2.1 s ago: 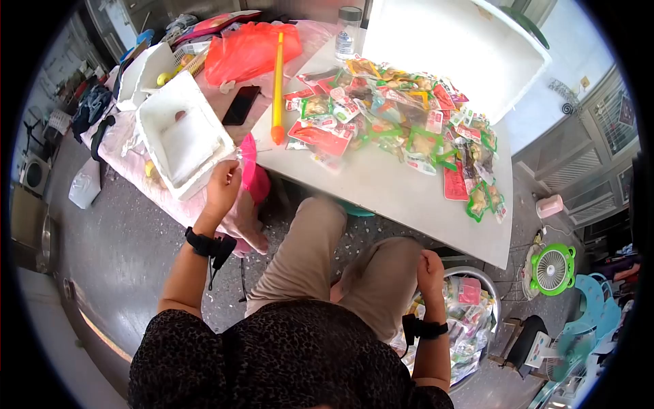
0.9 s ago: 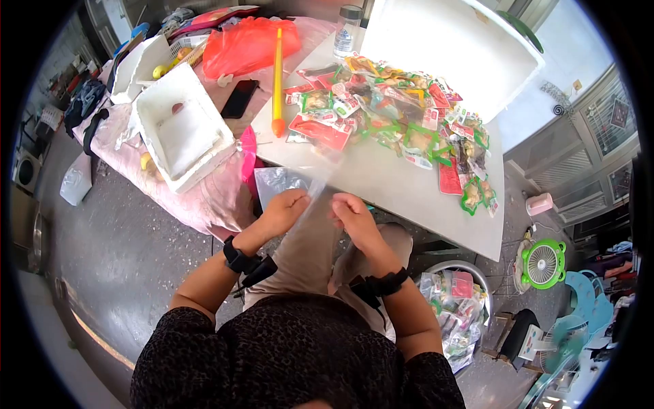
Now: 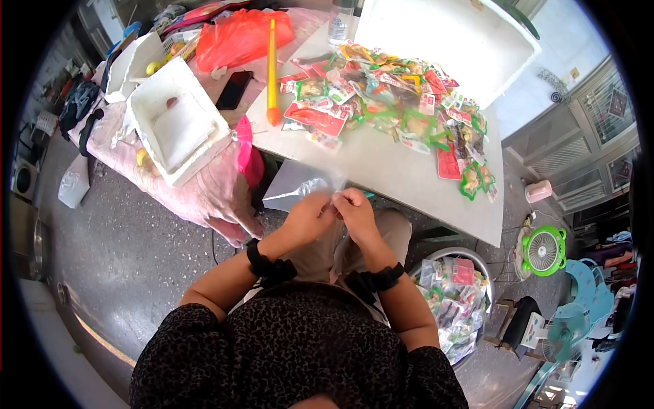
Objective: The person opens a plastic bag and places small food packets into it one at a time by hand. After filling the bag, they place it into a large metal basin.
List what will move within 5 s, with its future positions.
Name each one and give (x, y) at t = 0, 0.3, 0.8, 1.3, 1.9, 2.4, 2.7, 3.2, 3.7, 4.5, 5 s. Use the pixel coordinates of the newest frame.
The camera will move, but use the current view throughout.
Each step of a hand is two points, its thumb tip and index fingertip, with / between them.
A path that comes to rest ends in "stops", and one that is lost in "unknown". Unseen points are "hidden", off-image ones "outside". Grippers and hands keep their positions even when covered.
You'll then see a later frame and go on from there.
clear plastic bag: (298, 188) (308, 194) (276, 173) (252, 152) (308, 153) (320, 156) (327, 157) (352, 156) (352, 153) (352, 155) (356, 158)
red snack packet: (316, 119) (316, 119) (316, 119) (313, 118) (409, 175) (399, 182) (396, 190) (360, 162) (357, 154) stops
red snack packet: (448, 162) (448, 162) (448, 162) (448, 162) (448, 162) (448, 162) (448, 162) (448, 162) (449, 162) (431, 192) (406, 198)
left hand: (333, 210)/(332, 202) (316, 195)/(319, 200) (284, 192)/(286, 183) (260, 167)/(261, 155) (350, 164)/(349, 161) (361, 171)/(362, 165) (366, 174)/(369, 166) (385, 187)/(393, 178) (380, 181)/(386, 175) stops
right hand: (336, 196)/(334, 199) (337, 198)/(337, 203) (337, 182)/(336, 180) (340, 116)/(355, 100) (428, 191)/(438, 180) (424, 198)/(433, 186) (420, 199)/(427, 187) (394, 180)/(397, 176) (427, 171)/(433, 164) (463, 201)/(459, 199) (438, 200)/(433, 198)

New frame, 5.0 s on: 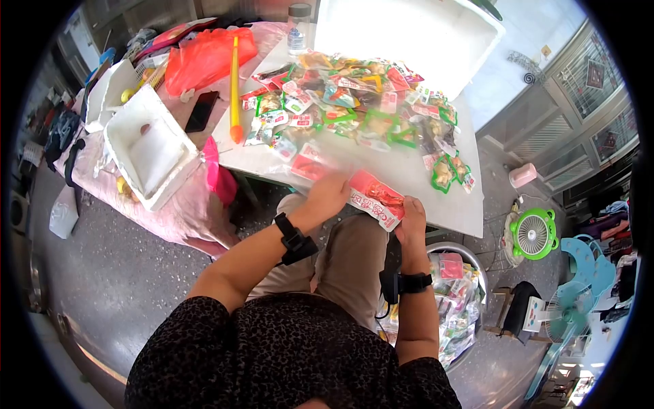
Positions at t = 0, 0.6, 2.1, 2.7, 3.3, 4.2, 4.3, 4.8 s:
clear plastic bag: (315, 166) (309, 171) (329, 172) (327, 171) (327, 170) (327, 170) stops
red snack packet: (376, 199) (316, 175) (328, 176) (326, 177) (325, 174) (318, 170) stops
red snack packet: (252, 98) (252, 98) (252, 98) (260, 92) (249, 89) (378, 182) (384, 187) (380, 208)
left hand: (345, 185)/(349, 177) (346, 197)/(348, 191) (306, 139)/(307, 125) (252, 105)/(253, 91) (236, 99)/(237, 87) (361, 209)/(355, 189) (354, 205)/(353, 185) (345, 193)/(345, 189)
right hand: (407, 197)/(401, 196) (350, 191)/(346, 193) (370, 183)/(370, 176) (369, 184)/(369, 177) (370, 186)/(370, 178) (388, 205)/(390, 192) (399, 208)/(398, 197) (399, 220)/(394, 213)

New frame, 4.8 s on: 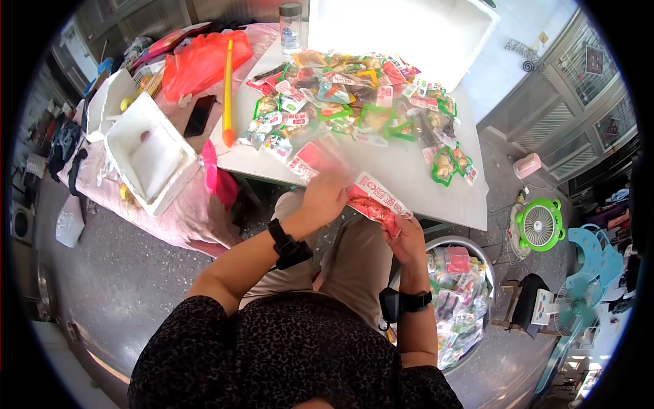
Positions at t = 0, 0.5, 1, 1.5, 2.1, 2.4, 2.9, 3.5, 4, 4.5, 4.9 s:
clear plastic bag: (321, 163) (329, 166) (325, 168) (326, 169) (325, 170) (359, 161) (384, 247) (478, 302) (439, 350) (447, 357) (471, 341)
red snack packet: (378, 203) (358, 185) (327, 170) (327, 168) (324, 169) (358, 168) (409, 259) (479, 305) (438, 351) (445, 360) (474, 341)
left hand: (342, 189)/(342, 185) (346, 197)/(345, 193) (346, 204)/(347, 198) (343, 205)/(346, 198) (327, 206)/(338, 192) (327, 156)/(333, 148) (373, 228)/(381, 224) (294, 219)/(299, 213) (291, 217)/(296, 210) (283, 215)/(287, 208) (283, 214)/(287, 208)
right hand: (398, 215)/(393, 208) (376, 193)/(371, 187) (358, 190)/(358, 192) (348, 193)/(346, 193) (374, 185)/(374, 176) (398, 164)/(395, 166) (402, 248)/(404, 240) (482, 308)/(482, 310) (449, 355)/(450, 356) (464, 366)/(465, 366) (478, 354)/(477, 354)

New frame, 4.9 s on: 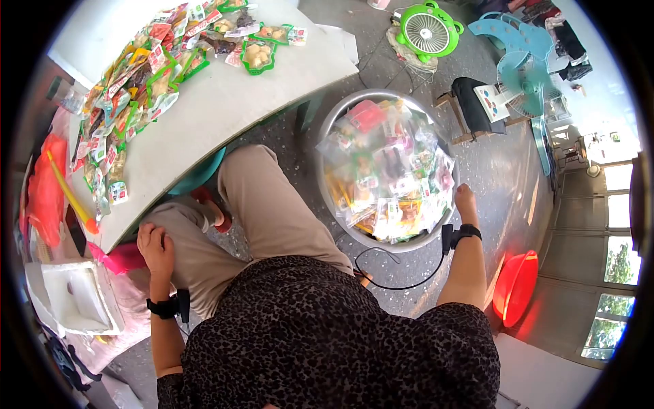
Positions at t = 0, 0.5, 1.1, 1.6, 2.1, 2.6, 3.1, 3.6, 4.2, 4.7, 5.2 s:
left hand: (164, 238)/(161, 230) (200, 229)/(199, 221) (212, 321)/(225, 315) (191, 345)/(204, 339) (181, 328)/(195, 318) (174, 327)/(191, 316) (174, 328)/(192, 315) (179, 349)/(204, 333) (113, 236)/(112, 227) (93, 295)/(94, 296) (79, 291)/(81, 298)
right hand: (458, 188)/(458, 188) (112, 268)/(106, 253) unknown

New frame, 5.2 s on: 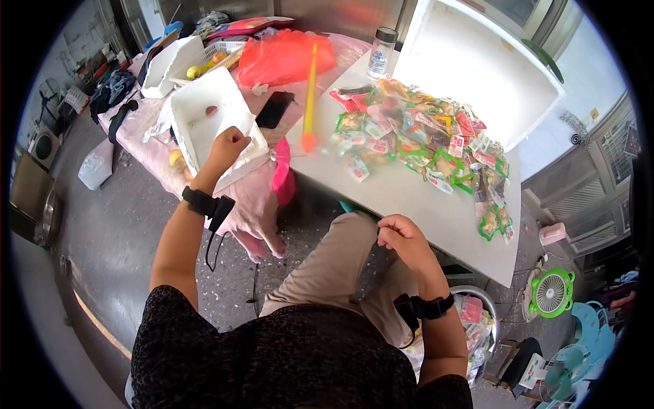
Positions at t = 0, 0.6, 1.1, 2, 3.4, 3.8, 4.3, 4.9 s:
clear plastic bag: (241, 149) (354, 186) (373, 184) (395, 193) (403, 190) (400, 185) (399, 185) (411, 188)
green-edged snack packet: (443, 170) (443, 170) (443, 170) (447, 223) (407, 193) (404, 191) stops
green-edged snack packet: (413, 157) (413, 157) (413, 157) (413, 157) (413, 157) (410, 155) (407, 151) (446, 204)
left hand: (249, 141)/(242, 145) (386, 219)/(381, 216) (389, 201)/(390, 196) (413, 216)/(413, 212) (415, 228)/(422, 218) (414, 231)/(420, 217) (413, 227)/(418, 218) (434, 229)/(434, 220)
right hand: (383, 231)/(378, 226) (393, 211)/(388, 213) (420, 197)/(425, 190) (463, 235)/(463, 227) (440, 204)/(440, 203) (409, 156)/(409, 150) (414, 157)/(411, 151) (472, 218)/(467, 211)

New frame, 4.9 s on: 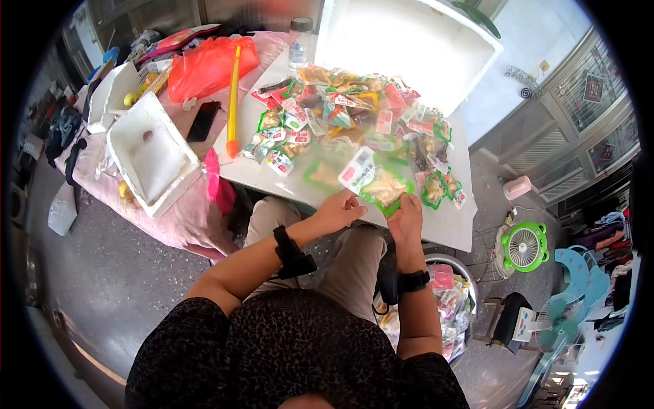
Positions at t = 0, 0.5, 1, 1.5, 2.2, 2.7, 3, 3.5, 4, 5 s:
green-edged snack packet: (376, 182) (364, 244) (382, 234) (387, 213) (367, 206) (328, 187) (326, 183) (323, 182) (320, 184) (325, 188)
green-edged snack packet: hidden (379, 145) (379, 145) (379, 145) (379, 145) (379, 145) (379, 145) (379, 144) (399, 162) (360, 262)
left hand: (362, 211)/(362, 201) (361, 253)/(365, 246) (362, 218)/(356, 211) (350, 206)/(346, 206) (355, 206)/(352, 204) (350, 213)/(356, 200) (344, 228)/(349, 198) (341, 231)/(343, 202) (342, 233)/(342, 205) (353, 247)/(357, 242)
right hand: (404, 192)/(398, 186) (393, 239)/(390, 226) (401, 241)/(399, 230) (404, 223)/(404, 212) (379, 209)/(376, 199) (349, 210)/(346, 213) (361, 204)/(358, 204) (389, 142)/(395, 139) (413, 173)/(410, 168) (389, 257)/(383, 247)

